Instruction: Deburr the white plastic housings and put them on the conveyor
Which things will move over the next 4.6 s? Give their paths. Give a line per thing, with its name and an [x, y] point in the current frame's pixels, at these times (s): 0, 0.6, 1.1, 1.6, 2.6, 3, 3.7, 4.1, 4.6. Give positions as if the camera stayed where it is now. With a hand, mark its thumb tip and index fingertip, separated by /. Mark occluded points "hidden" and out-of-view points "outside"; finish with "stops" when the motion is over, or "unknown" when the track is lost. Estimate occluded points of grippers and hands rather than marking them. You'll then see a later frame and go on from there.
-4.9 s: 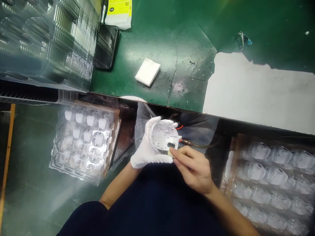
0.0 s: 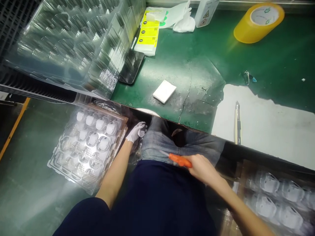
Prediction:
white plastic housing: [143, 130] [146, 133] [143, 125] [150, 124] [151, 126] [152, 127] [164, 143] [178, 156] [177, 157]
orange air blow gun: [180, 160] [188, 160] [189, 161] [195, 160] [200, 164] [201, 160] [190, 151] [182, 145] [182, 145]
right hand: [192, 165]/[181, 160] [199, 169]/[188, 167] [199, 169]/[186, 168] [202, 169]/[191, 168] [206, 170]/[206, 173] [207, 168]/[203, 171] [173, 146]/[175, 131] [184, 148]/[176, 140] [189, 146]/[177, 144]

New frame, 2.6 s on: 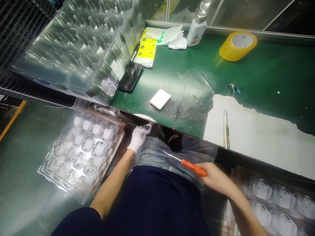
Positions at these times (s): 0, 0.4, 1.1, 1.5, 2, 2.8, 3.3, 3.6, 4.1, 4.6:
white plastic housing: [148, 131] [149, 132] [159, 147] [172, 160] [171, 160] [169, 155] [170, 154] [171, 155] [173, 157] [173, 162]
orange air blow gun: [193, 168] [194, 164] [183, 155] [174, 149] stops
right hand: [200, 174]/[200, 177] [201, 172]/[197, 176] [169, 150]/[171, 136] [178, 152]/[171, 145] [182, 150]/[172, 148] [191, 150]/[182, 142] [189, 158]/[185, 141] [181, 162]/[188, 141] [185, 161]/[188, 142] [183, 171]/[198, 149]

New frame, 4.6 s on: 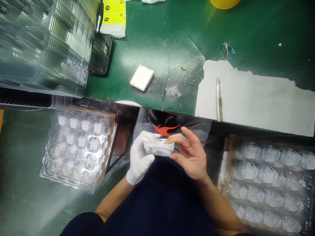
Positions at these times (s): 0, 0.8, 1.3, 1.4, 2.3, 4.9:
white square sponge: [142, 77] [142, 77] [142, 77] [142, 77] [142, 77] outside
left hand: [153, 153]/[150, 148] [157, 156]/[150, 152] [160, 158]/[151, 154] [162, 157]/[152, 153] [159, 148]/[148, 153] unknown
right hand: [171, 154]/[184, 128] [172, 158]/[182, 128] [171, 161]/[181, 130] [170, 161]/[181, 130] [168, 157]/[175, 131] outside

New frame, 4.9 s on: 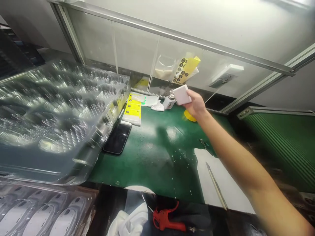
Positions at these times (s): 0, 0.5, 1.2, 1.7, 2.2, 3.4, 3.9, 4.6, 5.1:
white square sponge: [182, 95] [238, 211] [178, 98] [173, 98] [209, 162] outside outside [208, 230] [157, 161]
right hand: [183, 90]/[175, 92] [245, 201]/[213, 186] [175, 101]/[174, 96] [170, 96]/[169, 96] [223, 153]/[197, 151] outside outside outside/[212, 228] [163, 181]/[159, 168]

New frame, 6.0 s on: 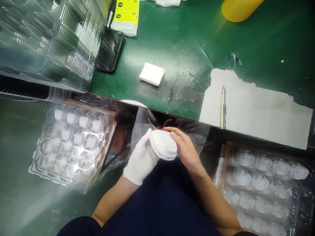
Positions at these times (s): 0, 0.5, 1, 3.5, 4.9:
white plastic housing: [163, 145] [160, 144] [161, 143] [257, 108] hidden
metal utility knife: [223, 108] [223, 108] [223, 108] hidden [166, 153]
left hand: [152, 129]/[160, 127] [155, 134]/[161, 130] [152, 127]/[159, 129] [168, 148]/[161, 126] [164, 148]/[152, 123]
right hand: [168, 131]/[162, 130] [181, 132]/[173, 125] [180, 139]/[173, 129] [238, 122]/[261, 86] [173, 159]/[162, 149]

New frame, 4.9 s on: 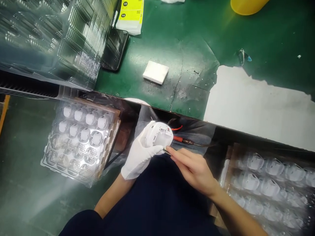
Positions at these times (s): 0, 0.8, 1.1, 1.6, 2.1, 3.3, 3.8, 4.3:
white plastic housing: [159, 136] [159, 138] [160, 136] [167, 141] [159, 134] [146, 131] [144, 135] hidden
metal utility knife: [167, 151] [166, 151] [182, 144] [182, 136] [170, 144] [174, 147] [167, 147] [188, 127]
left hand: [165, 146]/[155, 121] [167, 145]/[158, 123] [166, 145]/[157, 120] [180, 155]/[165, 125] [161, 140]/[157, 120] [145, 140]/[144, 114] [152, 150]/[135, 119] unknown
right hand: [175, 157]/[163, 147] [176, 157]/[164, 149] [180, 148]/[176, 137] [168, 142]/[175, 141] [174, 152]/[167, 156] [174, 151]/[167, 139] [171, 153]/[165, 140] [188, 135]/[186, 125]

